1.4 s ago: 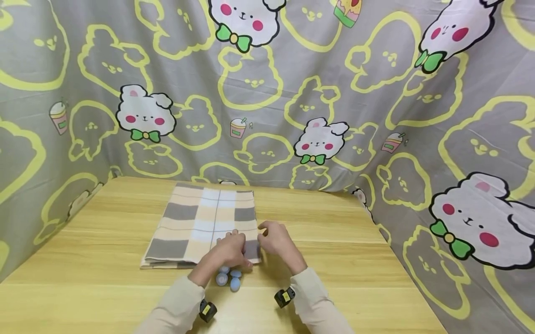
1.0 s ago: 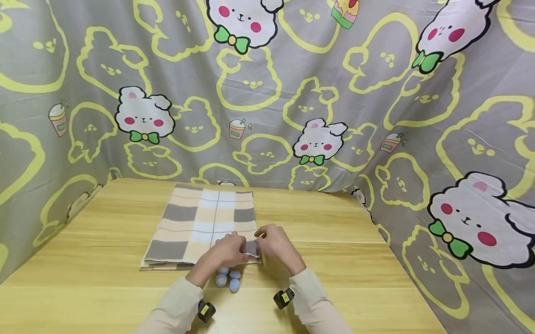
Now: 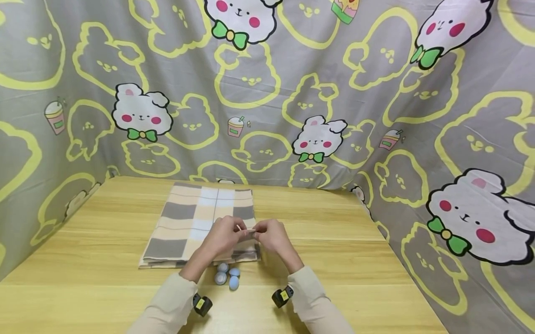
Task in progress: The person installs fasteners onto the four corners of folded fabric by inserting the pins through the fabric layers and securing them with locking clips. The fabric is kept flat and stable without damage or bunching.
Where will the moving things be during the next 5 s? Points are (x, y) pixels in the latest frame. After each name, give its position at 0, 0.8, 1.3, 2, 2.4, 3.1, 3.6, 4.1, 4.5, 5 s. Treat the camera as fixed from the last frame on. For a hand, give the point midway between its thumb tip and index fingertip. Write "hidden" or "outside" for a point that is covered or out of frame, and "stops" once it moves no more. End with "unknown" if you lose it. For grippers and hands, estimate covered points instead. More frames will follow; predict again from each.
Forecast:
small blue fastener pin: hidden hidden (277, 241) (277, 241) (269, 239) (255, 233) hidden hidden hidden hidden
right hand: (253, 236) (260, 228) (280, 236) (284, 242) (267, 233) (252, 235) (252, 233) (250, 235) stops

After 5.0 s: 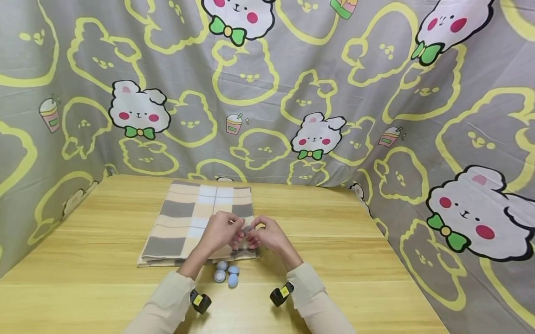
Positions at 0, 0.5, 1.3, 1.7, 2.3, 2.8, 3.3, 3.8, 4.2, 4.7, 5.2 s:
round blue locking clip: (222, 265) (222, 265) (222, 265) (222, 265) (222, 265) (222, 265) (222, 265) (222, 265) (222, 265) (222, 266) (227, 241)
left hand: (244, 227) (244, 229) (244, 232) (243, 234) (244, 235) (244, 236) (244, 237) (242, 236) (227, 254) (221, 264) (229, 254)

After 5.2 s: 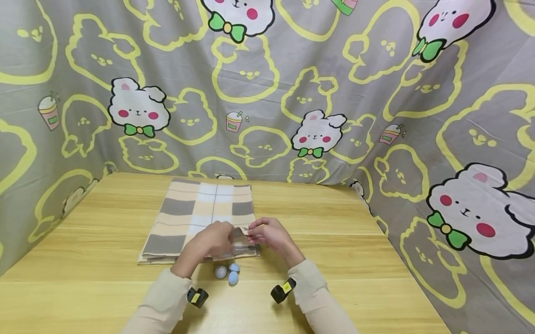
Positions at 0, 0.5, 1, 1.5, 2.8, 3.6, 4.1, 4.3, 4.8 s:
round blue locking clip: (227, 239) (233, 216) (237, 217) (242, 219) (243, 220) (247, 224) stops
left hand: (229, 252) (241, 222) (240, 217) (243, 218) (244, 221) stops

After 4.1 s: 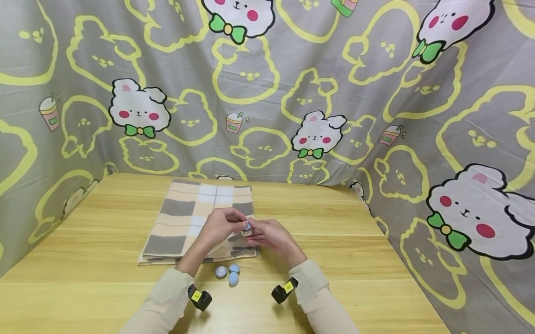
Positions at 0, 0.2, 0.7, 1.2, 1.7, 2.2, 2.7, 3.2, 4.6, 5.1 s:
round blue locking clip: (247, 225) (247, 226) (248, 228) (248, 229) (248, 226) (249, 226) (249, 225) (249, 226) (183, 209) (180, 212)
left hand: (247, 224) (247, 224) (246, 224) (247, 226) (244, 227) (242, 235) (243, 230) (243, 230) (180, 216) (175, 221)

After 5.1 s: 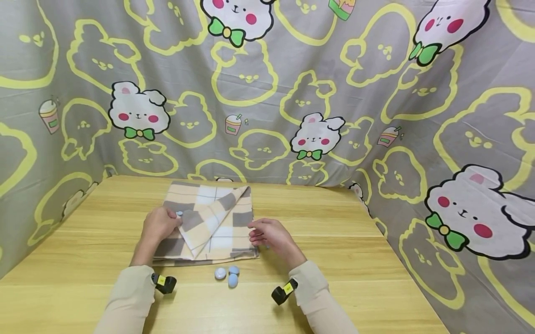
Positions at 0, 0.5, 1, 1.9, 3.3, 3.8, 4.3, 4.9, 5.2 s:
small blue fastener pin: hidden hidden hidden hidden (271, 241) (268, 242) (265, 242) (258, 239) (253, 236)
left hand: (175, 223) (202, 214) (240, 245) (239, 241) (241, 234) stops
right hand: (249, 227) (248, 228) (248, 228) (247, 237) (267, 235) (266, 247) (267, 251) (257, 241) (251, 239)

